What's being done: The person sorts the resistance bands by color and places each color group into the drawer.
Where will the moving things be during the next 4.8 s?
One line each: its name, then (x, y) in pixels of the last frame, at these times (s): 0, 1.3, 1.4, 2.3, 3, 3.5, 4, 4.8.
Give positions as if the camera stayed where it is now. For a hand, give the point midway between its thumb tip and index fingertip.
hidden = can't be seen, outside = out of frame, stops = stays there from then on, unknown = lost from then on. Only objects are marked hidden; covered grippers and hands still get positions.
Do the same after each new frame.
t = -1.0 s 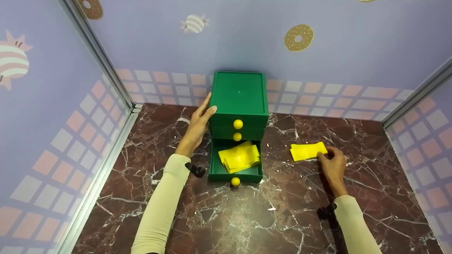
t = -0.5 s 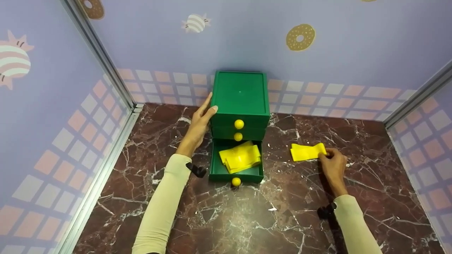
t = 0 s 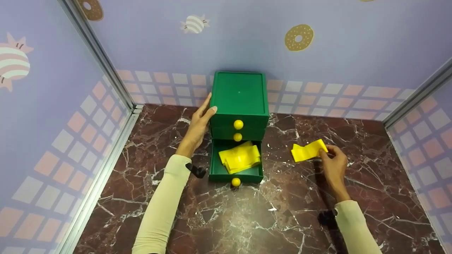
yellow resistance band: (309, 150) (309, 152) (307, 153) (273, 151) (245, 154) (226, 156) (217, 159) (235, 164)
right hand: (320, 145) (316, 144) (314, 144) (277, 140) (246, 144) (227, 146) (217, 152) (242, 157)

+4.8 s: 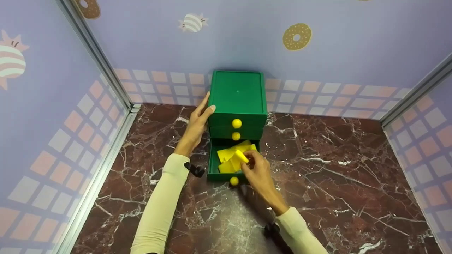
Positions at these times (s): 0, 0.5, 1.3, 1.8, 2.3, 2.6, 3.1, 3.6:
green drawer with yellow knob: (234, 167) (234, 167) (234, 167) (234, 167) (234, 167) (235, 167) (236, 159) (236, 150)
right hand: (240, 156) (250, 161) (255, 172) (242, 184) (231, 183) (229, 181) (231, 173) (230, 158)

